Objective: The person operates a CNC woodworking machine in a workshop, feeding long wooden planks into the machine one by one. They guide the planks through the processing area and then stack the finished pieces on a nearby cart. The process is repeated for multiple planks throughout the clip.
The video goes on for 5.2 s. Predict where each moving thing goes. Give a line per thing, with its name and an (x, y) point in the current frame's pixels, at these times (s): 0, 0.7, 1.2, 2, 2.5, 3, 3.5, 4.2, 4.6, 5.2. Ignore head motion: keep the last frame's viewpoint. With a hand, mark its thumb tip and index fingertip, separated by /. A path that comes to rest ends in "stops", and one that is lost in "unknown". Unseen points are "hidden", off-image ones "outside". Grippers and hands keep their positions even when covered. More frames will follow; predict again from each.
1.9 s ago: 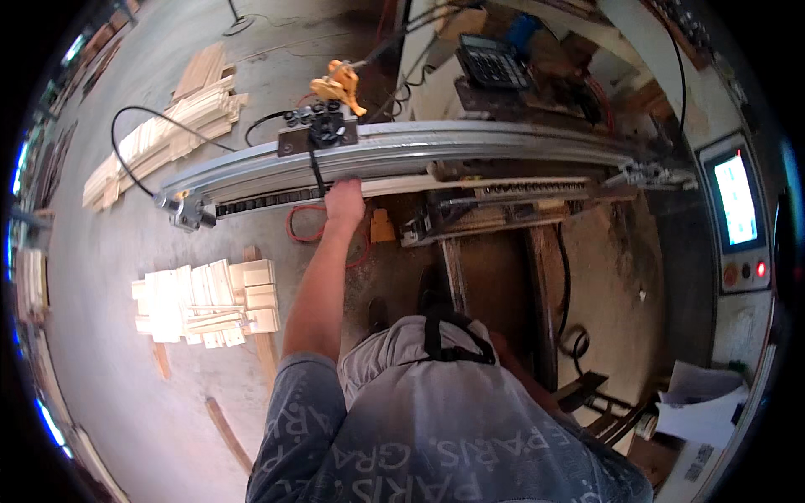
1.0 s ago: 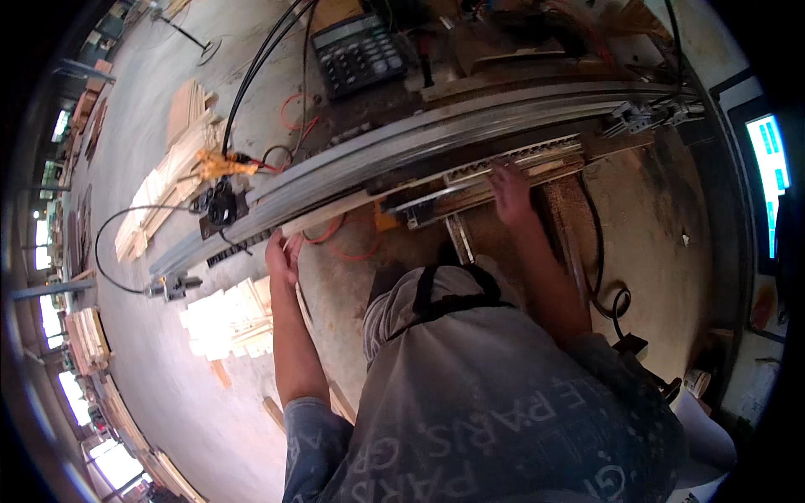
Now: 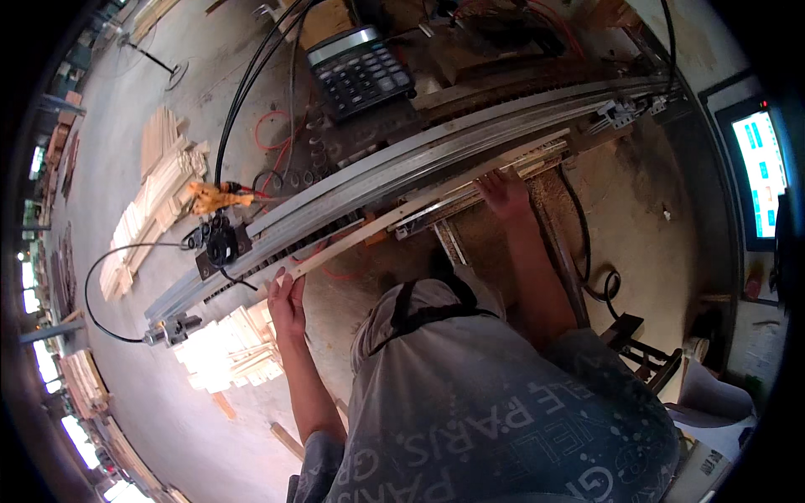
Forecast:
long light wooden plank: (421, 201) (415, 221) (419, 192) (428, 191) (418, 191) (418, 191) (418, 191) (418, 191) (418, 191) (429, 188)
left hand: (287, 278)/(283, 267) (276, 293)/(282, 285) (273, 273)/(274, 269) (280, 266)/(269, 269) (300, 269)/(273, 272) (369, 352)/(366, 354) (376, 341)/(374, 339) (353, 367)/(358, 368) (338, 347)/(340, 347) (282, 249)/(276, 249)
right hand: (510, 169)/(496, 166) (519, 172)/(510, 163) (495, 166)/(504, 155) (494, 167)/(506, 156) (519, 172)/(508, 170) (494, 300)/(494, 296) (453, 262)/(454, 268) (443, 308)/(445, 305) (460, 262)/(461, 269) (472, 175)/(485, 165)

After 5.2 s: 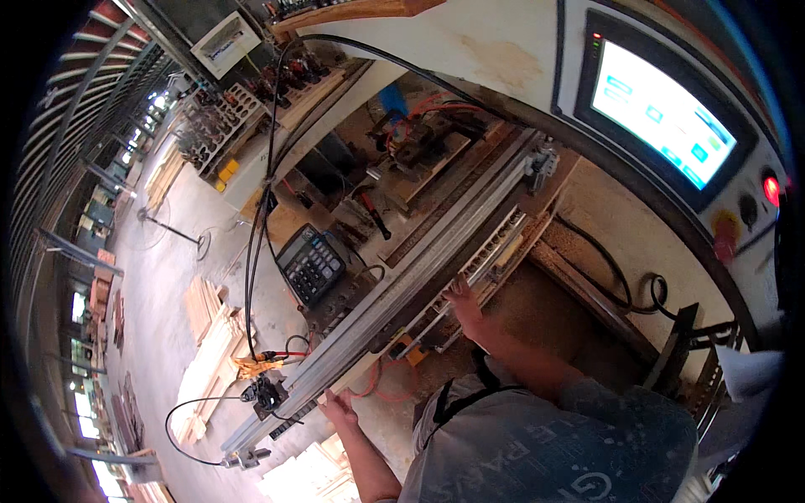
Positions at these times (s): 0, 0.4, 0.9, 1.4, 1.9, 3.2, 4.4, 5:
long light wooden plank: (424, 311) (423, 307) (437, 323) (500, 416) (543, 469) outside hidden hidden
left hand: (325, 390)/(321, 390) (326, 393)/(322, 393) (340, 435)/(343, 428) (342, 439)/(351, 436) (390, 463)/(380, 452) outside/(660, 499) unknown
right hand: (447, 289)/(461, 273) (445, 295)/(453, 275) (445, 321)/(443, 324) (485, 436)/(483, 431) (523, 491)/(522, 485) outside unknown

